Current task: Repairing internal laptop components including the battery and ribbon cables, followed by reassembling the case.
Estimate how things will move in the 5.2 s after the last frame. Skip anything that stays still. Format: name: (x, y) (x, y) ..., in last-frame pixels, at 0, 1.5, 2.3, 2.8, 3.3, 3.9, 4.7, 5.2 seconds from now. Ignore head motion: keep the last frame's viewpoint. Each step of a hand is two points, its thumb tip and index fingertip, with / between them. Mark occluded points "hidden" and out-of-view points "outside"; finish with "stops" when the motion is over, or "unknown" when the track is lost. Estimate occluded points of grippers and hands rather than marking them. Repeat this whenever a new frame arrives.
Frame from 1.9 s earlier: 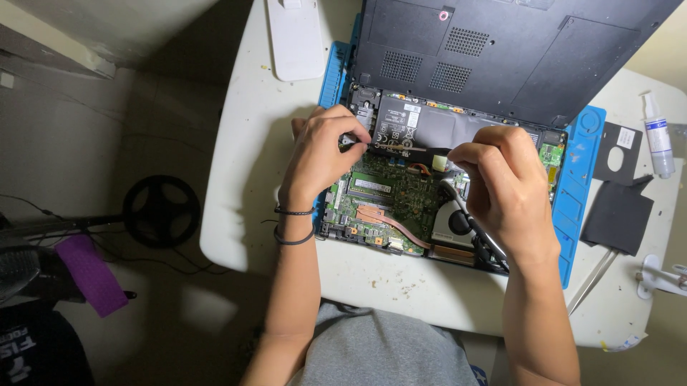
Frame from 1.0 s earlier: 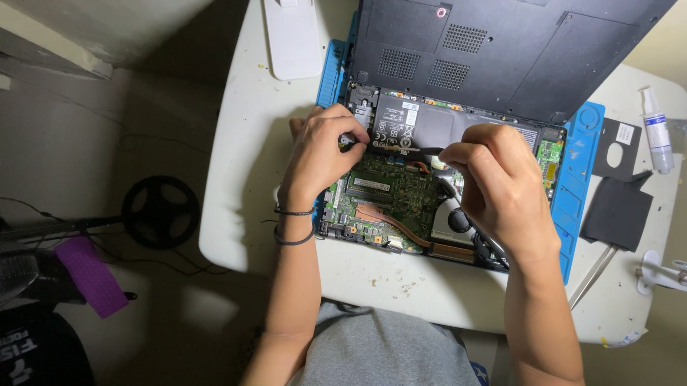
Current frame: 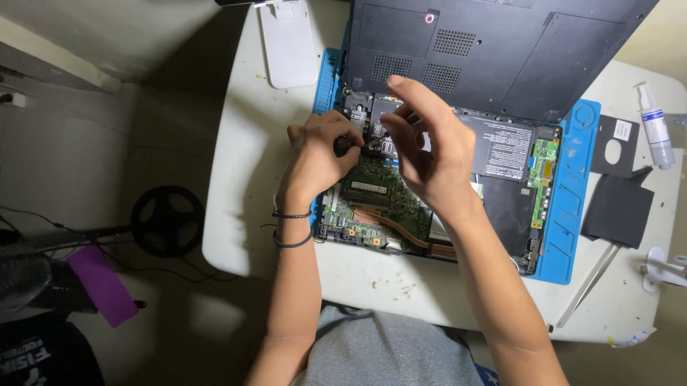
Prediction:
black laptop bottom cover: (485, 48) (485, 48) (485, 48) (485, 48) (485, 48) (485, 48) (485, 48) (490, 24)
precision screwdriver with blue cap: (395, 120) (426, 143) (410, 147) (408, 149) (548, 145) (579, 194) stops
white and black toothbrush: (463, 220) (463, 220) (463, 220) (463, 220) (463, 220) (504, 236) (579, 193) hidden
left hand: (351, 149)/(359, 149) (354, 153)/(359, 150) (350, 151)/(359, 146) (348, 148)/(360, 147) (353, 140)/(369, 133) (448, 200)/(455, 194) (359, 96)/(353, 77) (347, 73)/(345, 50)
right hand: (390, 112)/(397, 85) (417, 138)/(448, 122) (410, 143)/(413, 119) (421, 143)/(420, 119) (595, 151)/(600, 159) (575, 214)/(579, 222) (568, 200)/(576, 198) (564, 111)/(574, 96)

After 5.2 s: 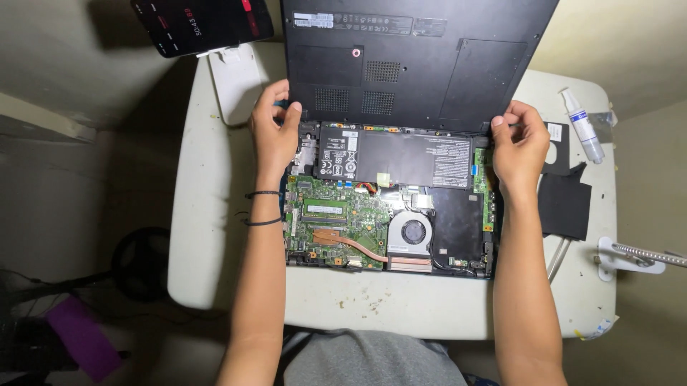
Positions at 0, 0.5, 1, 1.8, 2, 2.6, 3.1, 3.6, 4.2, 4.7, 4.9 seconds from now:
black laptop bottom cover: (408, 54) (412, 71) (393, 163) (385, 190) (385, 191) (386, 197) (385, 196) stops
left hand: (292, 106)/(287, 85) (290, 113)/(288, 103) (291, 198)/(275, 214) (293, 198)/(271, 230) (291, 203)/(269, 233) (284, 134)/(281, 131) (292, 131)/(294, 122) (303, 138)/(291, 119) (296, 151)/(288, 129) (298, 152)/(289, 132) (300, 153)/(289, 134)
right hand: (497, 121)/(502, 107) (512, 127)/(515, 119) (507, 219)/(509, 216) (494, 255)/(495, 252) (489, 259)/(496, 262) (482, 174)/(498, 155) (442, 169)/(457, 135) (377, 214)/(400, 151) (368, 264)/(344, 252) (354, 268)/(347, 251) (339, 265)/(345, 251)

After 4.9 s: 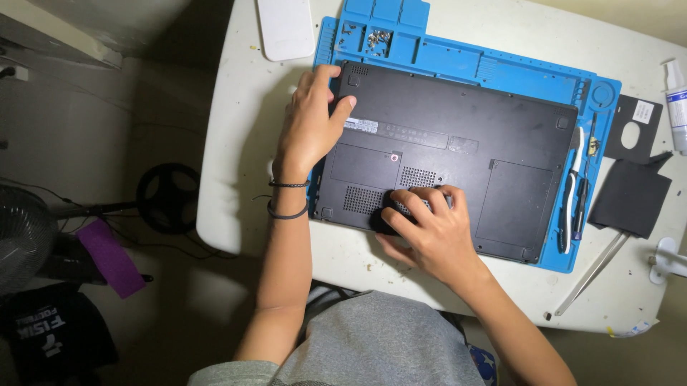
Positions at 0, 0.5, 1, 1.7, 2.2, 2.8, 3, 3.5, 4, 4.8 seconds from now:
left hand: (348, 99)/(338, 76) (343, 132)/(335, 81) (349, 132)/(336, 74) (378, 182)/(383, 82) (425, 203)/(423, 89) (484, 167)/(475, 93) (477, 159)/(472, 93) (481, 149)/(476, 94) (502, 143)/(512, 95) (538, 168)/(562, 109)
right hand: (377, 227)/(388, 213) (380, 233)/(375, 216) (384, 215)/(390, 155) (389, 250)/(399, 152) (454, 241)/(477, 142) (511, 145)/(550, 107) (519, 139)/(546, 108) (512, 128)/(526, 100) (557, 136)/(553, 112) (560, 173)/(557, 146)

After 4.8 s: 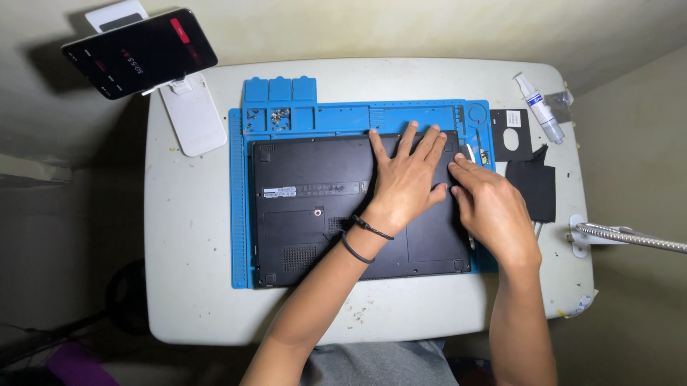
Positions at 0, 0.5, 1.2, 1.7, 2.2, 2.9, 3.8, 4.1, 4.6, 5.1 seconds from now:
precision screwdriver with blue cap: (484, 159) (484, 159) (484, 159) (484, 159) (490, 183) (494, 192) (410, 193) (370, 183) (354, 180) (390, 174)
left hand: (442, 188)/(441, 137) (456, 225)/(441, 139) (452, 256)/(450, 159) (447, 206)/(445, 140) (447, 205)/(443, 142) (467, 203)/(479, 168) (385, 164)/(381, 148) (328, 173)/(325, 157) (313, 173)/(316, 169) (300, 171)/(303, 170)
right hand: (457, 190)/(447, 168) (463, 232)/(465, 173) (464, 252)/(474, 203) (472, 243)/(476, 210) (486, 195)/(496, 191) (488, 196)/(494, 199) (416, 196)/(422, 192) (383, 186)/(388, 177) (379, 179)/(380, 170) (409, 175)/(407, 167)

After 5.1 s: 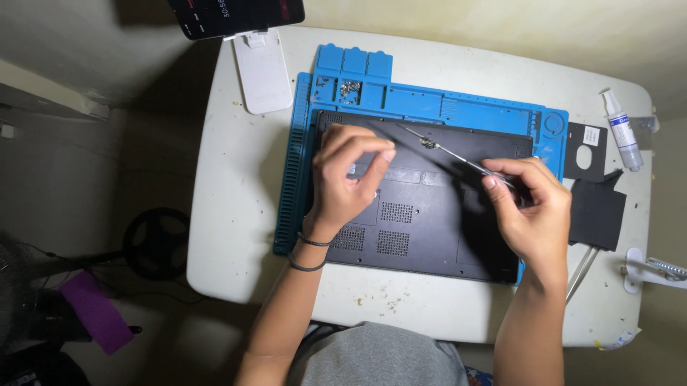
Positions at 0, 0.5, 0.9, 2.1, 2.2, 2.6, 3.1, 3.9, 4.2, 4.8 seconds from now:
precision screwdriver with blue cap: (483, 170) (509, 169) (503, 169) (482, 213) (478, 215) (472, 193) (478, 205) (475, 206) (477, 205) (500, 192)
left hand: (388, 150)/(389, 150) (392, 151)/(394, 140) (399, 157)/(401, 146) (402, 184)/(420, 166) (403, 185)/(422, 170) (418, 195)/(439, 185) (406, 187)/(430, 180) (405, 187)/(428, 181) (407, 187)/(428, 183) (425, 206)/(440, 192)
right hand: (489, 175)/(488, 167) (552, 176)/(555, 178) (545, 171)/(548, 177) (502, 206)/(501, 215) (492, 210)/(494, 218) (489, 190)/(492, 162) (485, 196)/(510, 196) (497, 206)/(504, 185) (495, 209)/(514, 193) (561, 184)/(584, 179)

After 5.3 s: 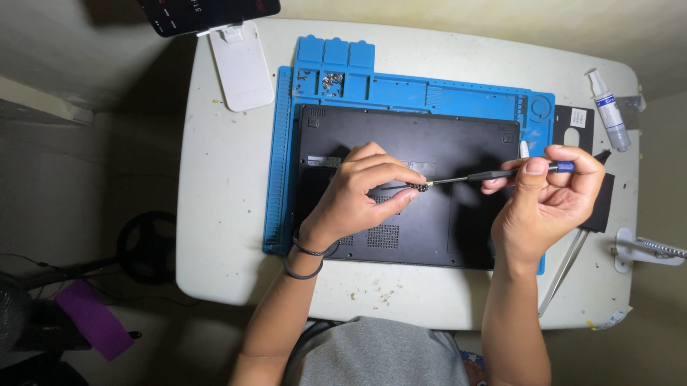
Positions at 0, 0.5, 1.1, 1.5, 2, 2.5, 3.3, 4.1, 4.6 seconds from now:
precision screwdriver with blue cap: (474, 177) (471, 175) (471, 170) (499, 177) (490, 179) (488, 175) (473, 168) (464, 172) (456, 175)
left hand: (417, 190)/(420, 185) (411, 179)/(412, 182) (395, 162)/(400, 169) (385, 155)/(383, 154) (390, 160)/(385, 161) (390, 161)/(384, 163) (359, 162)/(371, 156) (367, 170)/(368, 176) (393, 184)/(400, 177)
right hand: (539, 155)/(553, 158) (534, 157)/(545, 161) (530, 161)/(535, 159) (579, 180)/(583, 184) (565, 181)/(575, 185) (560, 174)/(566, 177) (540, 156)/(538, 156) (529, 162)/(534, 159) (519, 161)/(523, 162)

